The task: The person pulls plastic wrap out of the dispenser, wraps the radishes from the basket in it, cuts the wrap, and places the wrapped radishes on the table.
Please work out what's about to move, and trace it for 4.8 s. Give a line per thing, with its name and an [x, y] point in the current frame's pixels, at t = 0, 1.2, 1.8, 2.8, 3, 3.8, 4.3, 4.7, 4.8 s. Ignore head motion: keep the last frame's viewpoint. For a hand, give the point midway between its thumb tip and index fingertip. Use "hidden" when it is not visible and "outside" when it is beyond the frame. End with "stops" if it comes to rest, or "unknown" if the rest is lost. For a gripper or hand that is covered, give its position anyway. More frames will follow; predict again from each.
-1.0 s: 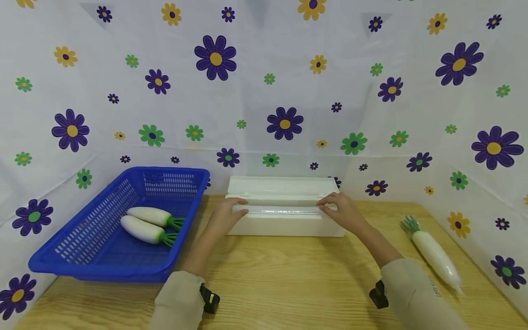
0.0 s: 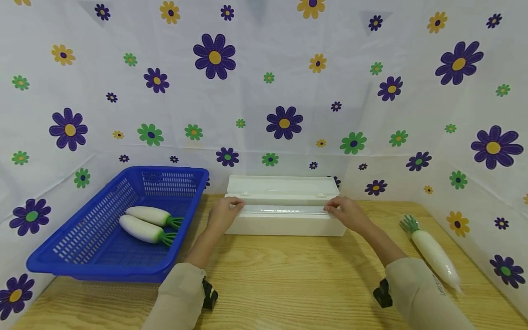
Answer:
clear plastic wrap sheet: [284, 209] [284, 207] [284, 204] [285, 195] [286, 193] [287, 183] [287, 178] [288, 174] [287, 172]
left hand: [247, 202] [239, 197] [237, 191] [233, 173] [232, 169] [231, 150] [229, 139] [229, 128] [228, 126]
right hand: [325, 208] [332, 205] [335, 197] [339, 178] [340, 174] [347, 157] [350, 146] [353, 136] [354, 134]

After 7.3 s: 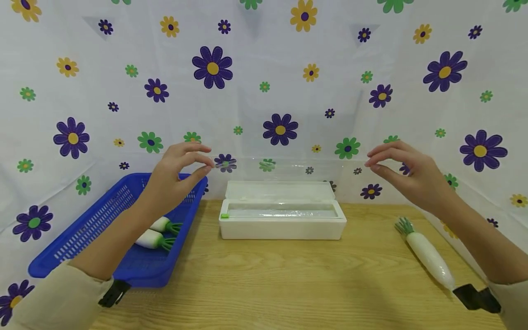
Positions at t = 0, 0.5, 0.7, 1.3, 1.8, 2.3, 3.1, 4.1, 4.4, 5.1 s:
clear plastic wrap sheet: [286, 183] [290, 214] [292, 232] [290, 267] [287, 276] stops
left hand: [213, 168] [223, 225] [225, 252] [224, 313] outside outside [226, 323] [192, 238] [160, 211] [152, 232]
right hand: [369, 167] [376, 231] [377, 259] [365, 311] outside outside outside outside stops

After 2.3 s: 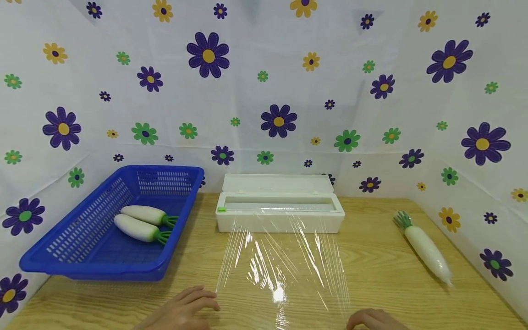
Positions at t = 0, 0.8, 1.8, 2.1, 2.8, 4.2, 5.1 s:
white radish with green top: [141, 229] [141, 229] [141, 229] [141, 229] [142, 228] [143, 204] [206, 201]
left hand: [213, 328] [223, 318] [187, 233] [155, 205] [147, 226] [148, 204] [210, 201]

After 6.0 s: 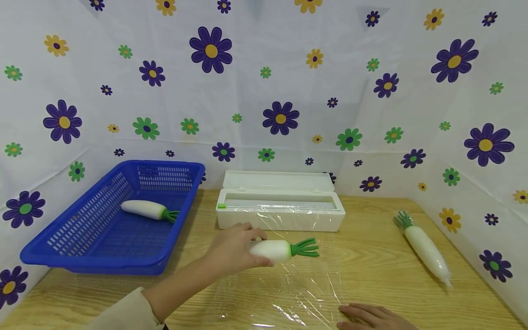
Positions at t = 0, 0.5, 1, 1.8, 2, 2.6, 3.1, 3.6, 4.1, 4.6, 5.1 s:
white radish with green top: [272, 250] [287, 275] [289, 292] [286, 298] [285, 298] [284, 298] [284, 298] [284, 298] [284, 292] [283, 281] [283, 275]
clear plastic wrap sheet: [282, 264] [283, 260] [282, 265] [283, 267] [283, 267] [283, 268] [283, 268] [281, 267] [281, 259] [280, 253] [280, 250]
left hand: [270, 249] [287, 274] [290, 288] [286, 294] [282, 294] [246, 275] [220, 324] [224, 307] [226, 275] [232, 262] [232, 263]

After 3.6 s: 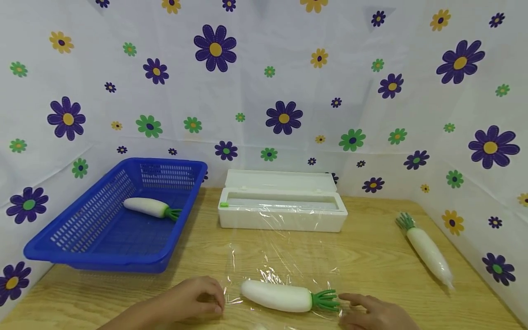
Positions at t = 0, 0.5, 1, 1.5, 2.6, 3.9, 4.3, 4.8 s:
white radish with green top: [285, 298] [285, 292] [285, 280] [284, 274] [288, 265] [283, 256] [283, 252] [283, 251]
clear plastic wrap sheet: [283, 267] [283, 258] [282, 252] [282, 249] [283, 241] [282, 236] [281, 233] [283, 232]
left hand: [226, 306] [228, 274] [234, 261] [234, 262] [268, 261] [267, 251] [265, 249] [265, 246]
right hand: [340, 321] [342, 292] [334, 275] [332, 270] [320, 252] [295, 250] [293, 244] [293, 241]

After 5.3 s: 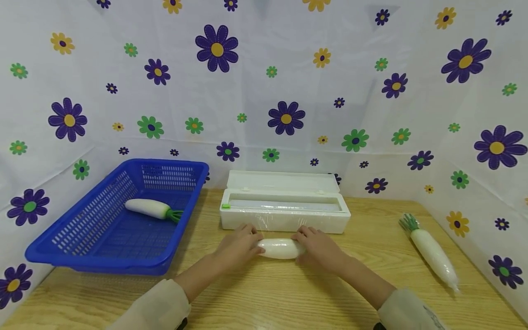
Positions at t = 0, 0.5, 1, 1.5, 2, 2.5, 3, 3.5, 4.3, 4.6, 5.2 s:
white radish with green top: [284, 248] [282, 243] [283, 241] [283, 241] [277, 241] [269, 240] stops
clear plastic wrap sheet: [284, 232] [283, 228] [283, 228] [284, 228] [274, 229] [252, 230] stops
green slide cutter: [225, 206] [225, 206] [225, 206] [225, 206] [225, 206] [225, 206] [224, 206] [226, 206] [235, 207] [238, 207] [265, 207]
left hand: [266, 243] [268, 240] [266, 239] [267, 238] [234, 202] stops
right hand: [294, 247] [294, 241] [295, 238] [296, 239] [294, 234] [264, 203] [230, 203] [232, 204] [241, 205] [243, 205] [268, 206]

